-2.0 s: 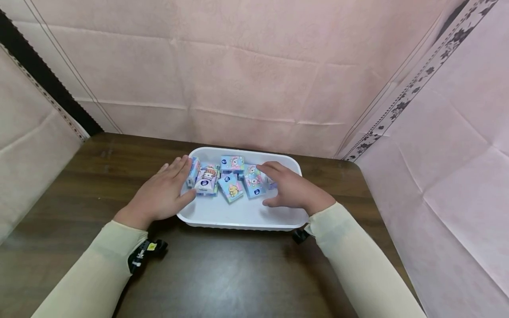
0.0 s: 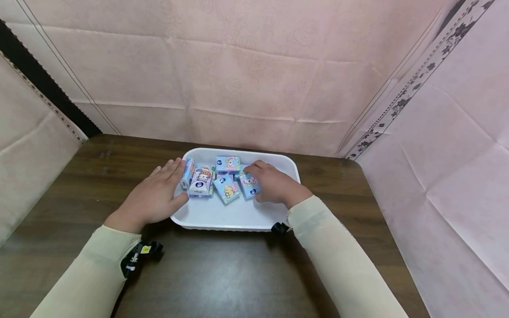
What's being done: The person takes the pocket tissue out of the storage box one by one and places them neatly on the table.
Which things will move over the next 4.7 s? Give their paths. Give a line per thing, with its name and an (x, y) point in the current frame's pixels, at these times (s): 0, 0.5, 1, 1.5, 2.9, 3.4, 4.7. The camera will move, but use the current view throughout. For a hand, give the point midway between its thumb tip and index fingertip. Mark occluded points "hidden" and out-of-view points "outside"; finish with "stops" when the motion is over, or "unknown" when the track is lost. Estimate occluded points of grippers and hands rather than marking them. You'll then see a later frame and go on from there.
blue tissue pack with pink cartoon: (250, 184) (256, 178) (279, 176) (300, 177) (309, 192) (309, 191) hidden
right hand: (249, 184) (254, 179) (278, 176) (299, 176) (305, 192) (306, 191) (263, 178)

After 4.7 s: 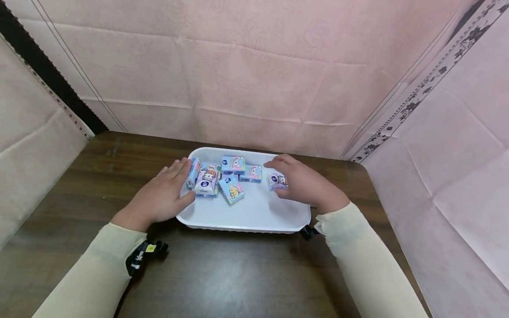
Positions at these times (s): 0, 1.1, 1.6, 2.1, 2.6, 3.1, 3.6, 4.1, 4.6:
blue tissue pack with yellow cartoon: (231, 189) (231, 189) (231, 189) (232, 189) (241, 181) (270, 174) (300, 176) (321, 182) (332, 192)
right hand: (268, 179) (236, 184) (234, 185) (235, 187) (244, 180) (272, 173) (302, 175) (324, 181) (333, 191)

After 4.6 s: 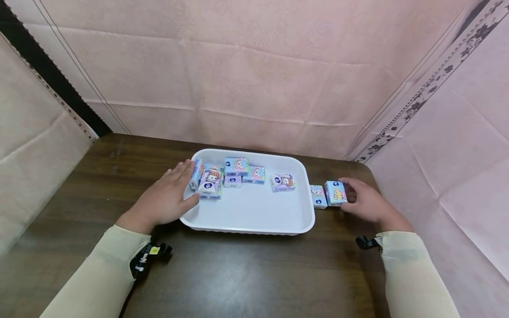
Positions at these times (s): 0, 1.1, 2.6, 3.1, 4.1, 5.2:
purple cartoon tissue pack: (282, 183) (282, 183) (282, 183) (275, 181) (288, 175) (340, 186)
right hand: (337, 192) (332, 190) (271, 179) (271, 182) (287, 168) (340, 180)

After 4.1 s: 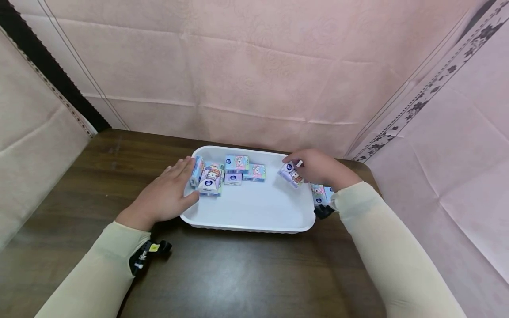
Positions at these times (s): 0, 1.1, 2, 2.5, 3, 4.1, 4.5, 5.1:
purple cartoon tissue pack: (291, 174) (342, 186) (350, 199) stops
right hand: (288, 167) (340, 179) (348, 194) (346, 193) (340, 183) (243, 183) (217, 180) (209, 177)

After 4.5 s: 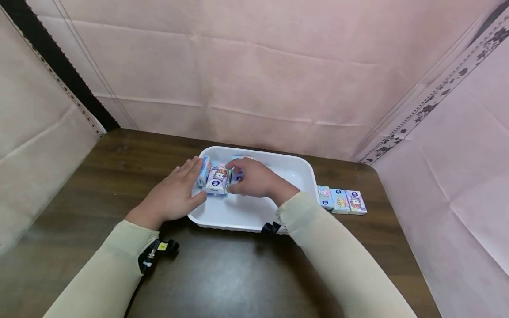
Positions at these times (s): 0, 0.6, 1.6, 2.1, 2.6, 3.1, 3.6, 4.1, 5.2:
purple cartoon tissue pack: (218, 179) (217, 178) (244, 183) (282, 180) (320, 179) (351, 184) (372, 193) (371, 199) (369, 202)
right hand: (224, 180) (216, 177) (245, 183) (283, 179) (321, 178) (352, 184) (374, 194) (372, 200) (361, 181)

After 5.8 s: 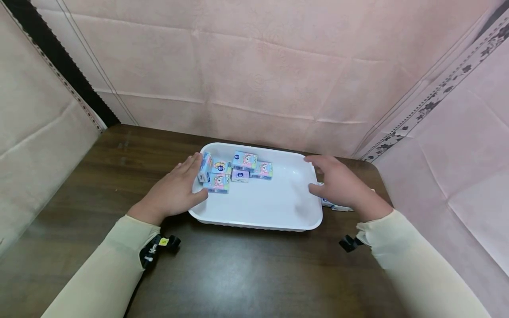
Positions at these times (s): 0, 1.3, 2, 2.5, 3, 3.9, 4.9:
blue pocket tissue pack: (205, 167) (205, 167) (205, 166) (216, 166) (242, 178) (328, 185) (383, 191)
right hand: (305, 173) (210, 167) (206, 165) (216, 165) (243, 178) (327, 183) (386, 192)

